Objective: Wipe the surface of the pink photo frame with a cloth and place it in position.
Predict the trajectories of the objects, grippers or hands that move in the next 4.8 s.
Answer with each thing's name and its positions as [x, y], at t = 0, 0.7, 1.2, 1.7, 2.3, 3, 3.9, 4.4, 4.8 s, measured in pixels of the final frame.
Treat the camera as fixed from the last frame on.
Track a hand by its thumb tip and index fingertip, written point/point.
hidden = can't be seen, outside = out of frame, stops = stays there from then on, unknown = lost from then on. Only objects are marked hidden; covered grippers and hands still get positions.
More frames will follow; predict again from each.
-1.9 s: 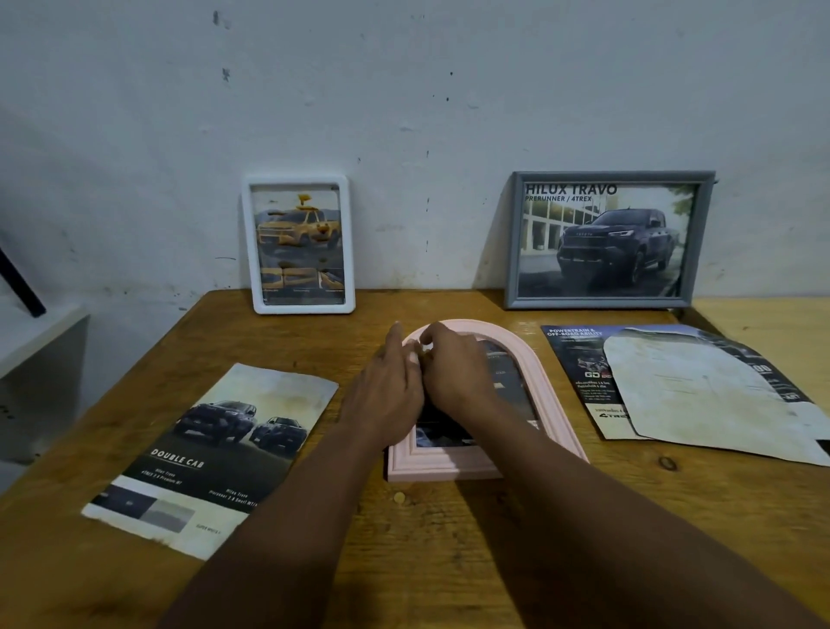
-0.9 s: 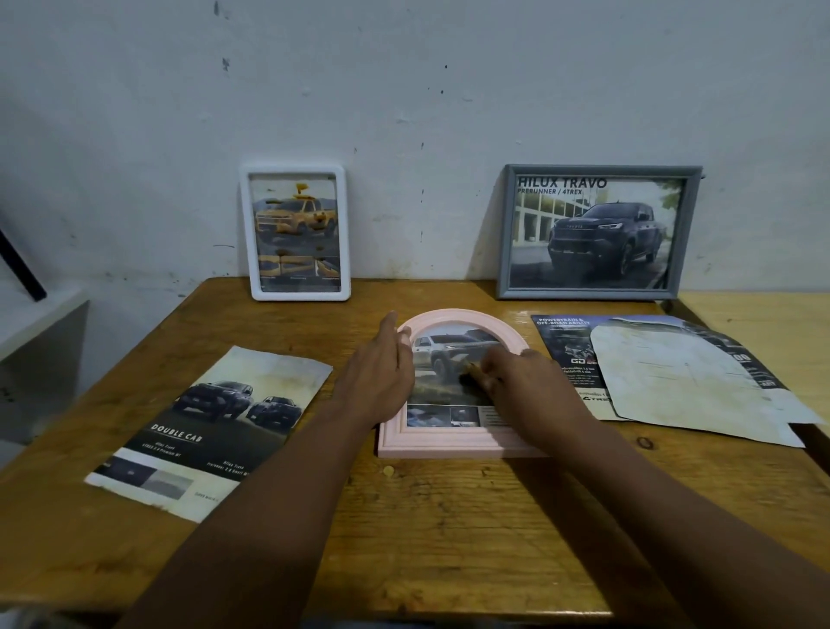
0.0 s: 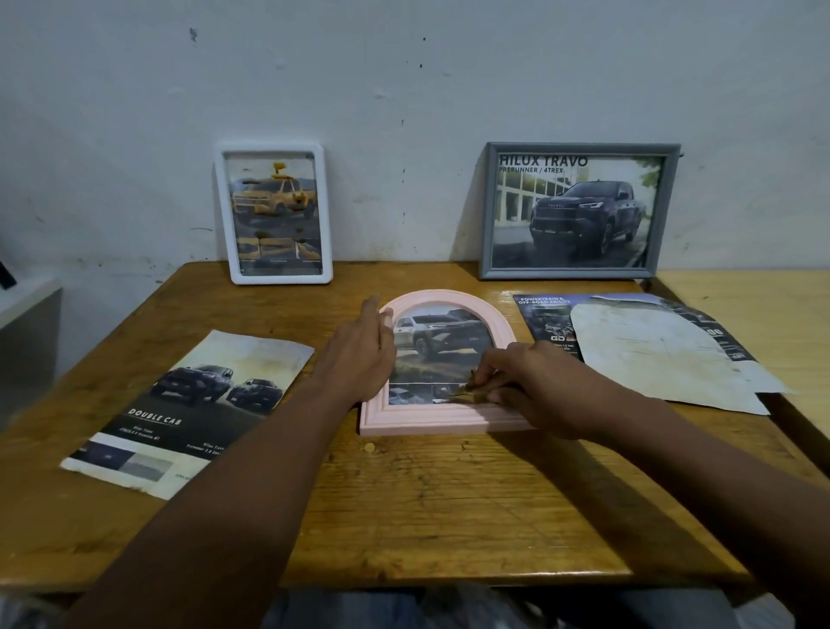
brown cloth: [469, 394] [455, 305] [497, 369] [407, 404] [353, 349] [465, 302] [362, 429] [344, 349] [452, 298]
left hand: [391, 316]/[380, 292] [446, 356]/[432, 318] [435, 346]/[424, 314] [399, 316]/[391, 300] [295, 294]/[312, 298] [375, 312]/[366, 305] [327, 303]/[352, 328] [297, 297]/[327, 311] [361, 314]/[365, 318]
right hand: [492, 394]/[474, 385] [473, 318]/[465, 306] [516, 379]/[506, 367] [408, 403]/[403, 408] [376, 355]/[361, 340] [485, 312]/[479, 303] [369, 442]/[361, 422] [372, 346]/[358, 336] [457, 287]/[448, 299]

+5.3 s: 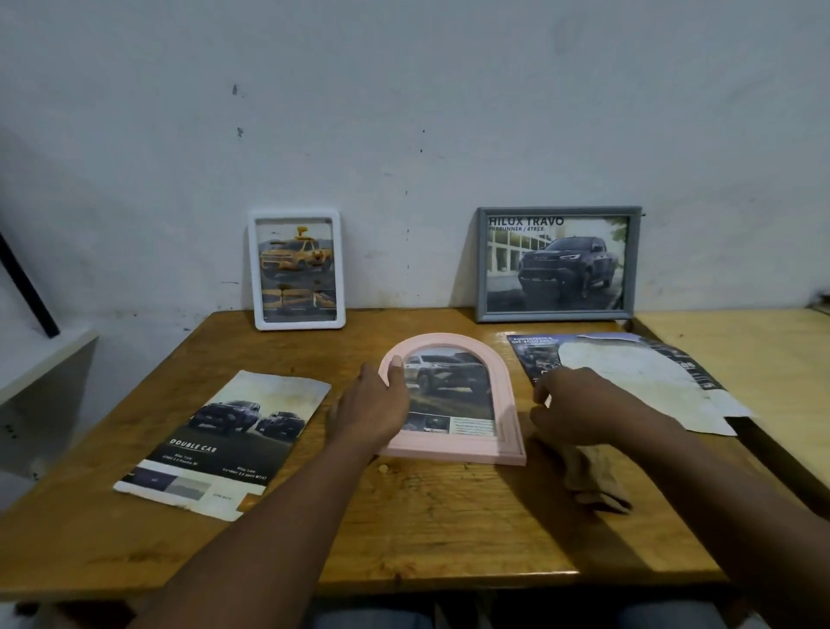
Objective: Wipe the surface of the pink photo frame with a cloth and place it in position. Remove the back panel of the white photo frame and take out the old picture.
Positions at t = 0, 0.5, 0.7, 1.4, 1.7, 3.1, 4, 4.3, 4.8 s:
pink arched photo frame: [450, 396] [439, 367] [424, 286] [416, 261] stops
white photo frame: [297, 270] [297, 270] [297, 270] [297, 270] [297, 270] [284, 252] [456, 385] [428, 410] [439, 427]
brown back panel: hidden hidden hidden hidden hidden hidden [469, 390] [429, 408] [439, 427]
yellow truck picture with "Safety" print on the reverse: [297, 270] [297, 270] [297, 270] [297, 270] [297, 270] [284, 252] hidden hidden hidden
left hand: [396, 357]/[378, 364] [402, 316]/[380, 326] [401, 297]/[376, 281] [408, 295]/[382, 264] [407, 287]/[386, 266] [264, 263]/[227, 247] [414, 258]/[419, 273] [385, 312]/[393, 333] [407, 362]/[386, 346]
right hand: [528, 413]/[538, 411] [474, 363]/[493, 345] [467, 325]/[486, 283] [441, 312]/[453, 268] [435, 308]/[444, 275] [319, 270]/[320, 248] [451, 302]/[450, 298] [445, 385]/[457, 362] [448, 386]/[463, 364]

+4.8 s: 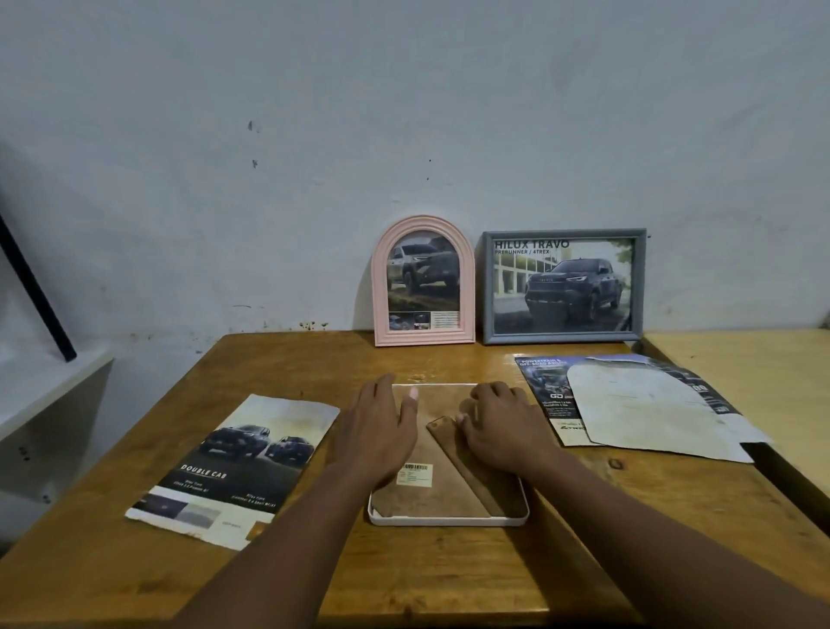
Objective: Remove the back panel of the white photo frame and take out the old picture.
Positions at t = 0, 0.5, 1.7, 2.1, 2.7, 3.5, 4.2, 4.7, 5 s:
white photo frame: [447, 454] [451, 455] [451, 450] [454, 449] [447, 450] [444, 452] [445, 445] [426, 444] [428, 444]
brown back panel: [447, 454] [450, 452] [450, 440] [451, 436] [446, 429] [507, 346] [536, 394] [550, 400] [550, 400]
left hand: [415, 387]/[394, 371] [414, 389]/[391, 375] [402, 377]/[389, 361] [388, 375]/[376, 362] [408, 388]/[384, 363] [459, 336]/[442, 313] [420, 401]/[413, 370] [388, 406]/[381, 381] [387, 406]/[381, 379]
right hand: [456, 412]/[472, 388] [449, 375]/[473, 365] [456, 361]/[472, 364] [470, 354]/[484, 355] [476, 342]/[484, 351] [538, 303]/[543, 288] [465, 370]/[463, 347] [458, 392]/[463, 375] [442, 396]/[463, 375]

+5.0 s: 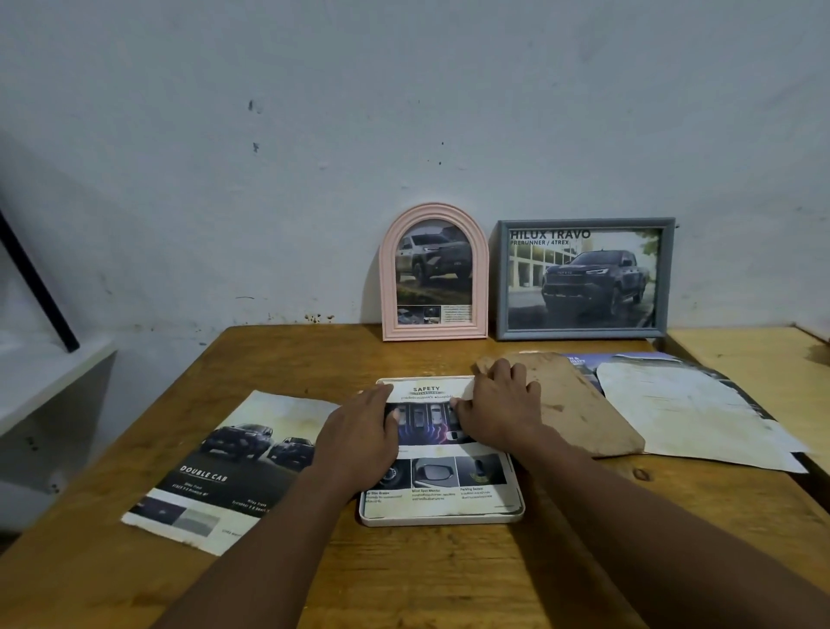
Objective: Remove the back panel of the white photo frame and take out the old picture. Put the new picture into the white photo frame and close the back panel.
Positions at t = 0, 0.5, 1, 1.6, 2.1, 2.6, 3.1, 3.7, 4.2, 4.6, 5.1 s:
yellow truck picture with "Safety" print on the reverse: [437, 446] [439, 445] [439, 445] [434, 429] [508, 388] [625, 382] [691, 416] [674, 408] stops
"Double Cab" truck picture: [235, 468] [235, 468] [235, 468] [235, 468] [235, 468] [235, 468] [235, 468] [235, 468] [266, 464] [272, 463] [279, 451]
left hand: [396, 406]/[389, 378] [394, 403]/[391, 371] [386, 398]/[387, 368] [367, 401]/[373, 362] [459, 353]/[450, 325] [570, 346]/[561, 326] [661, 422]/[643, 424] [540, 373]/[539, 356] [225, 447]/[220, 429] [226, 450]/[214, 433] [205, 416]/[218, 391]
right hand: [453, 396]/[476, 374] [445, 393]/[473, 375] [443, 393]/[471, 379] [444, 362]/[457, 340] [520, 314]/[536, 295] [668, 365]/[670, 344] [715, 404]/[715, 377] [551, 374]/[556, 361] [294, 436]/[308, 403] [296, 440]/[310, 393] [301, 423]/[323, 384]

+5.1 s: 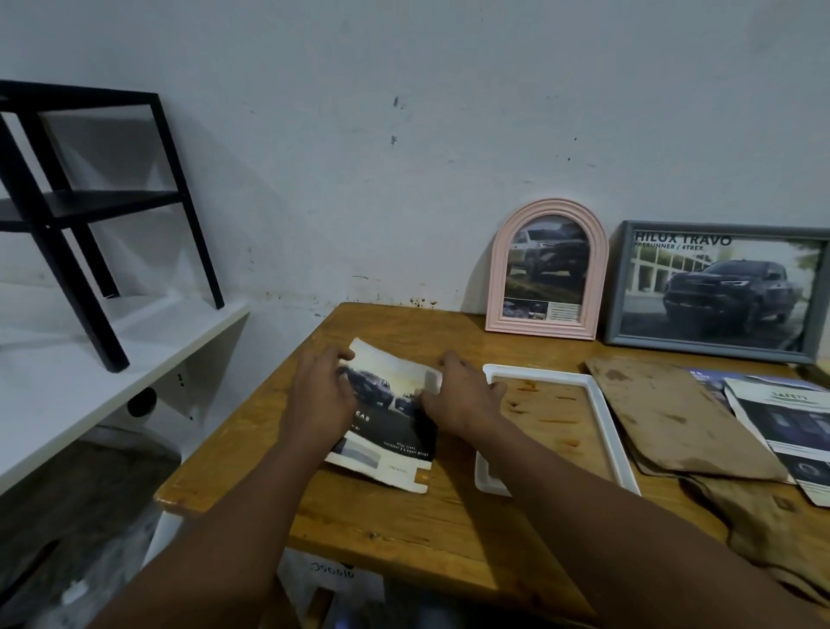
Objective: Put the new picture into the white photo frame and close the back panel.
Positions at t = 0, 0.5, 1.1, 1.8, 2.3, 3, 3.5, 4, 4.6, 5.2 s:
brown back panel: [677, 418] [677, 418] [677, 418] [677, 418] [675, 410] [670, 410] [607, 366] [575, 416] [546, 421] [545, 421]
"Double Cab" truck picture: [385, 416] [463, 346] [534, 429] [541, 434] [537, 430] [535, 423] [551, 421] [511, 422] hidden hidden
left hand: [342, 372]/[353, 352] [422, 280]/[426, 254] [507, 416]/[507, 371] [508, 413]/[505, 388] [504, 406]/[497, 377] [500, 403]/[493, 379] [506, 388]/[503, 369] [511, 391]/[497, 365] [506, 395]/[502, 373] [502, 391]/[501, 374]
right hand: [418, 392]/[437, 360] [480, 329]/[479, 346] [590, 426]/[592, 402] [591, 410]/[597, 386] [608, 429]/[632, 410] [614, 436]/[641, 432] [597, 395]/[612, 402] [603, 398]/[631, 389] [584, 416]/[602, 402] [588, 412]/[603, 393]

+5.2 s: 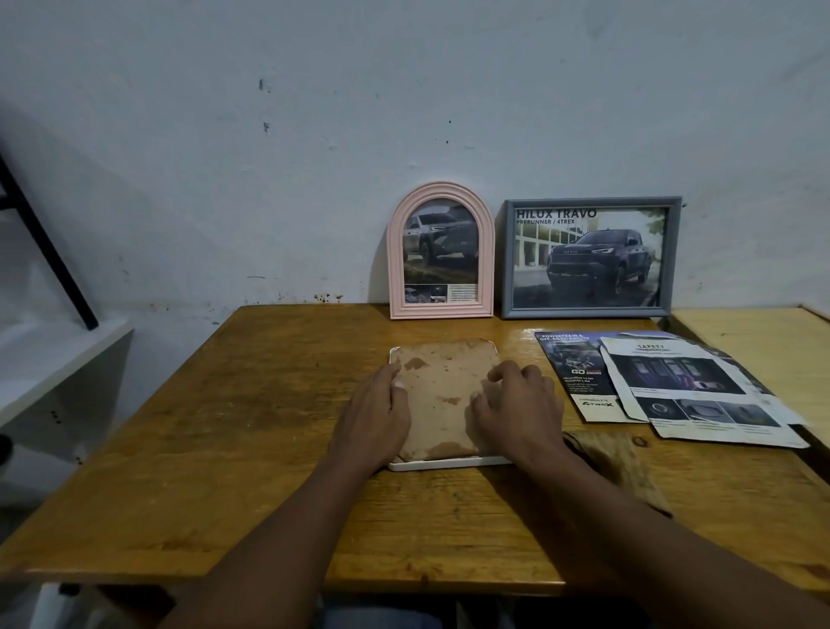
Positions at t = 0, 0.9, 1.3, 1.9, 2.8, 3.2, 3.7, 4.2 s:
brown back panel: [449, 401] [482, 322] [471, 330] [469, 394] [450, 406] stops
"Double Cab" truck picture: hidden [456, 404] [456, 404] [399, 421] hidden hidden hidden hidden
left hand: [398, 379]/[399, 362] [433, 261]/[450, 278] [417, 316]/[416, 290] [391, 367]/[391, 348] [407, 374]/[397, 361] [427, 385]/[417, 359] [433, 379]/[424, 363] [431, 377]/[431, 357]
right hand: [477, 388]/[491, 368] [507, 258]/[501, 246] [495, 289]/[487, 273] [498, 363]/[506, 346] [475, 375]/[479, 362] [467, 378]/[472, 370] [461, 371]/[466, 364] [463, 367]/[467, 354]

